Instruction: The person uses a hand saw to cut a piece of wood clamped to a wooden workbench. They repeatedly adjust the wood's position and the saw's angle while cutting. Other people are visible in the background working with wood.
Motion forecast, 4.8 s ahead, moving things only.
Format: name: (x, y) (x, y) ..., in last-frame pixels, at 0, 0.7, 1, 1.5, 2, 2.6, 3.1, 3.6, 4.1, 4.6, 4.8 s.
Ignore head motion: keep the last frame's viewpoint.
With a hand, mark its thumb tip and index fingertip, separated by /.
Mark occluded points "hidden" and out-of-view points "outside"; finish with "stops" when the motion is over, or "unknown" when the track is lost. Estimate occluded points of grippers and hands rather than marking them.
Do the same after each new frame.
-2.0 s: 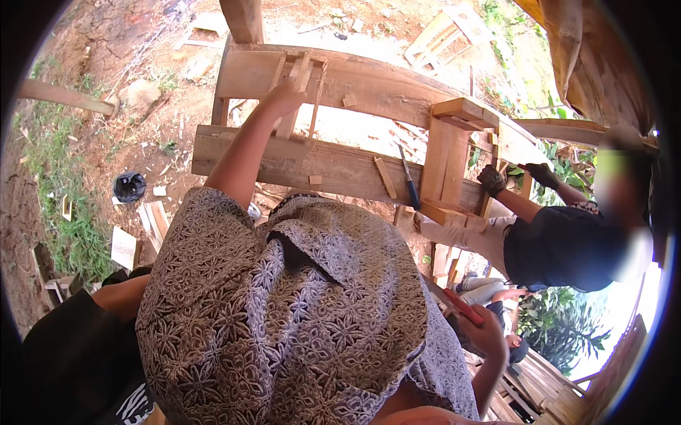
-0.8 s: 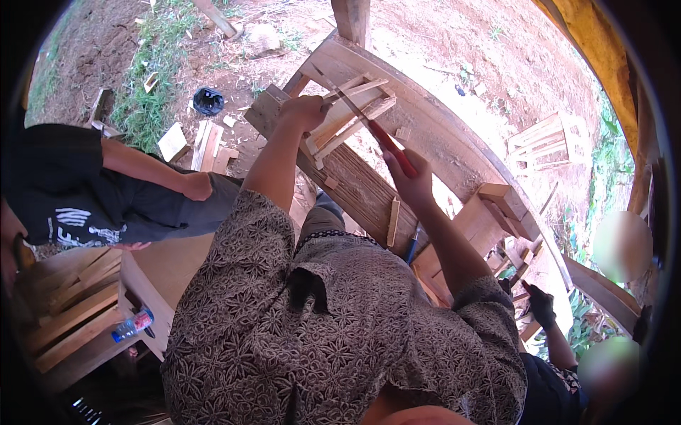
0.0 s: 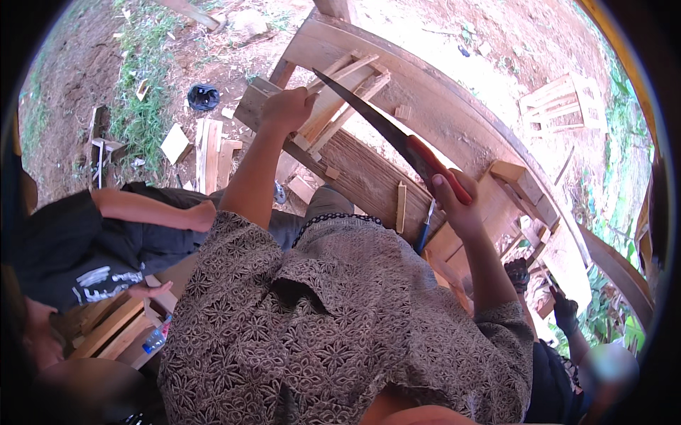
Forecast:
hand saw with red handle: (397, 138) (392, 131) (345, 82) (338, 66) (329, 69) (318, 57) (360, 95) (368, 98) (352, 85) (317, 65) (337, 78)
small wooden slat frame: (339, 103) (336, 102) (330, 94) (330, 89) (325, 94) (318, 90) (322, 95) (319, 95) (325, 96) (319, 88) (321, 91)
left hand: (313, 96)/(300, 101) (312, 94)/(298, 102) (304, 83)/(292, 89) (305, 78)/(290, 87) (298, 78)/(287, 86) (297, 74)/(289, 82) (300, 82)/(289, 89) (297, 80)/(287, 90) (299, 81)/(291, 88) (296, 75)/(287, 82) (297, 76)/(289, 83)
right hand: (431, 174)/(430, 186) (426, 165)/(425, 179) (366, 107)/(367, 115) (359, 81)/(358, 95) (349, 86)/(356, 100) (338, 70)/(344, 85) (385, 117)/(391, 128) (409, 123)/(415, 143) (386, 109)/(396, 126) (343, 80)/(352, 95) (369, 102)/(376, 115)

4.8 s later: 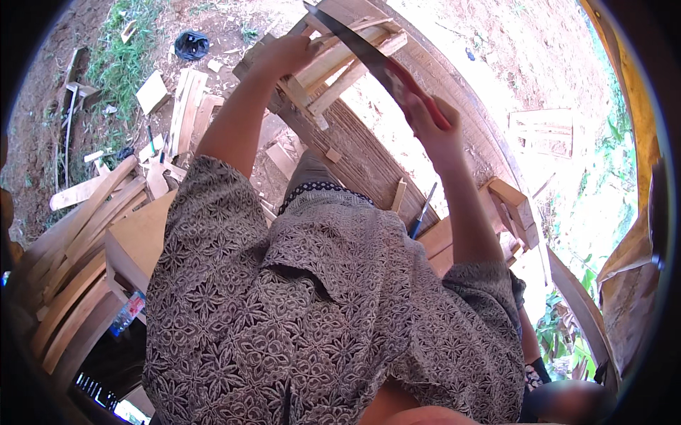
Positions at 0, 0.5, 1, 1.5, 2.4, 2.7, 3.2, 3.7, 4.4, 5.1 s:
hand saw with red handle: (378, 65) (411, 73) (453, 181) (427, 158) (420, 158) (419, 166) (418, 167) (392, 129) (406, 138) (437, 162)
small wooden slat frame: (340, 68) (325, 58) (368, 111) (370, 115) (365, 112) (362, 113) (362, 113) (364, 115) (369, 115) (353, 103)
left hand: (319, 47)/(305, 51) (302, 40)/(291, 43) (348, 109)/(332, 106) (360, 105)/(340, 107) (353, 100)/(331, 97) (353, 99)/(329, 98) (351, 102)/(326, 100) (355, 107)/(330, 105) (354, 100)/(327, 101) (341, 87)/(322, 89)
right hand: (409, 101)/(409, 114) (458, 95)/(460, 119) (488, 234)/(480, 239) (455, 200)/(451, 213) (441, 197)/(438, 215) (441, 208)/(434, 218) (437, 207)/(433, 215) (406, 170)/(402, 178) (424, 171)/(418, 181) (465, 199)/(456, 212)

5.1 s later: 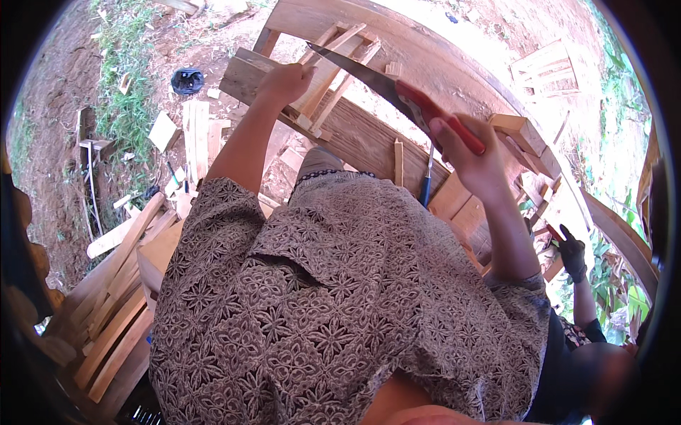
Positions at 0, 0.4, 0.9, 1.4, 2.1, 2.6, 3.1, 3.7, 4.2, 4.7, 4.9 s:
hand saw with red handle: (393, 91) (384, 77) (396, 97) (364, 77) (343, 58) (387, 90) (356, 75) (337, 67) (430, 93) (448, 142) (428, 126)
small wooden slat frame: (329, 80) (329, 79) (333, 79) (332, 78) (333, 78) (327, 78) (326, 73) (326, 72) (343, 85) (346, 91) (341, 87)
left hand: (312, 68)/(298, 76) (310, 67)/(296, 76) (315, 69)/(299, 81) (316, 66)/(300, 76) (314, 63)/(299, 75) (310, 67)/(296, 78) (306, 60)/(293, 74) (311, 61)/(297, 70) (333, 85)/(319, 79) (333, 85)/(322, 73) (327, 75)/(319, 67)
right hand: (435, 119)/(437, 141) (428, 98)/(433, 122) (439, 128)/(451, 154) (398, 109)/(402, 121) (364, 74)/(371, 88) (426, 124)/(434, 140) (385, 109)/(393, 119) (353, 92)/(362, 102) (455, 134)/(450, 154) (435, 184)/(433, 183) (382, 170)/(398, 159)

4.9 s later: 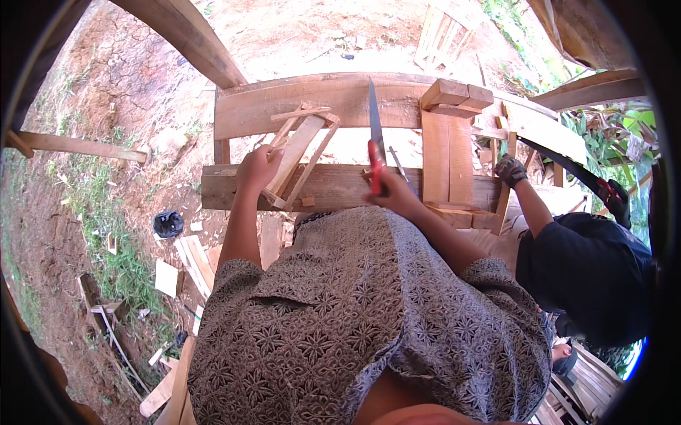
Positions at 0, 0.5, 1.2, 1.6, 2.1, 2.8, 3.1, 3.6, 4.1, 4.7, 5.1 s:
hand saw with red handle: (376, 141) (360, 153) stops
small wooden slat frame: (297, 155) (281, 160) (294, 160) (297, 159) (281, 158) (257, 158) (260, 160) (264, 145) (276, 160) (285, 173) (285, 166)
left hand: (282, 150)/(273, 149) (266, 157)/(262, 152) (261, 178)/(259, 173) (266, 179)/(265, 173) (244, 173)/(243, 167) (214, 208)/(219, 195) (220, 195)/(221, 186) (211, 158)/(223, 157) (224, 176)/(234, 173) (231, 193)/(241, 194) (232, 191)/(244, 192)
right hand: (364, 194)/(372, 181) (347, 179)/(356, 184) (308, 109)/(329, 98) (315, 130)/(341, 105) (317, 131)/(341, 107) (288, 123)/(309, 106) (291, 121)/(314, 109) (283, 82)/(307, 87) (282, 98)/(301, 100) (289, 117)/(304, 116) (283, 101)/(299, 103)

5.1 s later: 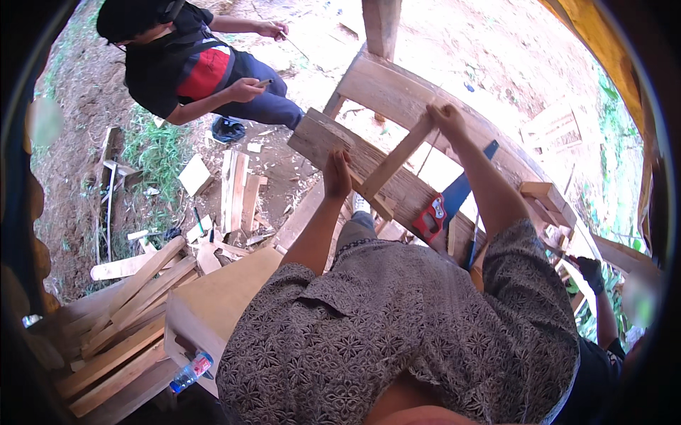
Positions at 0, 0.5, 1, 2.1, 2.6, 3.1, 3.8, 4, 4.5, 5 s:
hand saw with red handle: (455, 195) (455, 195) (458, 189) (484, 185) (453, 186) (446, 182) (476, 204) (471, 205) (443, 176) (438, 168)
small wooden slat frame: (396, 161) (400, 149) (412, 149) (412, 151) (409, 149) (410, 145) (408, 146) stops
left hand: (339, 153)/(347, 159) (344, 146)/(334, 141) (399, 170)/(382, 154) (408, 156)/(387, 154) (390, 145)/(386, 147) (393, 141)/(387, 147) (393, 133)/(385, 146) (393, 135)/(385, 147) (388, 137)/(381, 146) (388, 133)/(380, 145)
right hand: (427, 106)/(436, 114) (434, 206)/(434, 203) (419, 237)/(425, 223) (511, 229)/(508, 236) (472, 221)/(480, 233) (463, 214)/(471, 224) (498, 243)/(502, 253) (493, 242)/(497, 253) (463, 208)/(469, 220) (456, 202)/(462, 213)

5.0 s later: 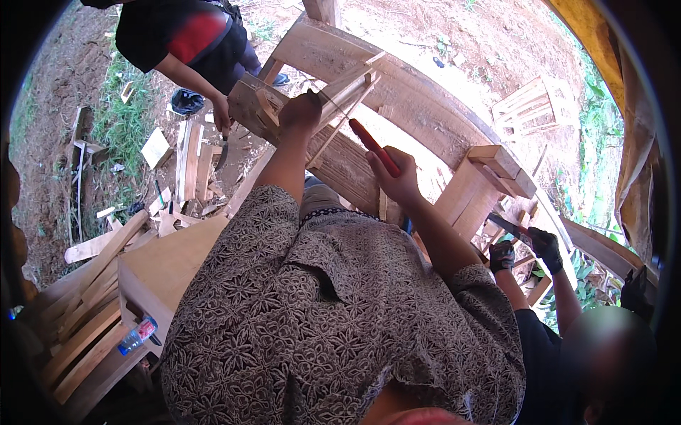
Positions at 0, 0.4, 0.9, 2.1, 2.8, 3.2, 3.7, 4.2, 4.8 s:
hand saw with red handle: (348, 119) (379, 146) (337, 116) (340, 102) (339, 95) (369, 127) (355, 120) (363, 115) (366, 123)
right hand: (369, 155)/(379, 168) (404, 188)/(410, 199) (354, 150)/(365, 158) (357, 134)/(368, 145) (357, 125)/(366, 139) (399, 168)/(414, 184) (379, 157)/(388, 169) (393, 149)/(403, 159) (387, 157)/(399, 166)

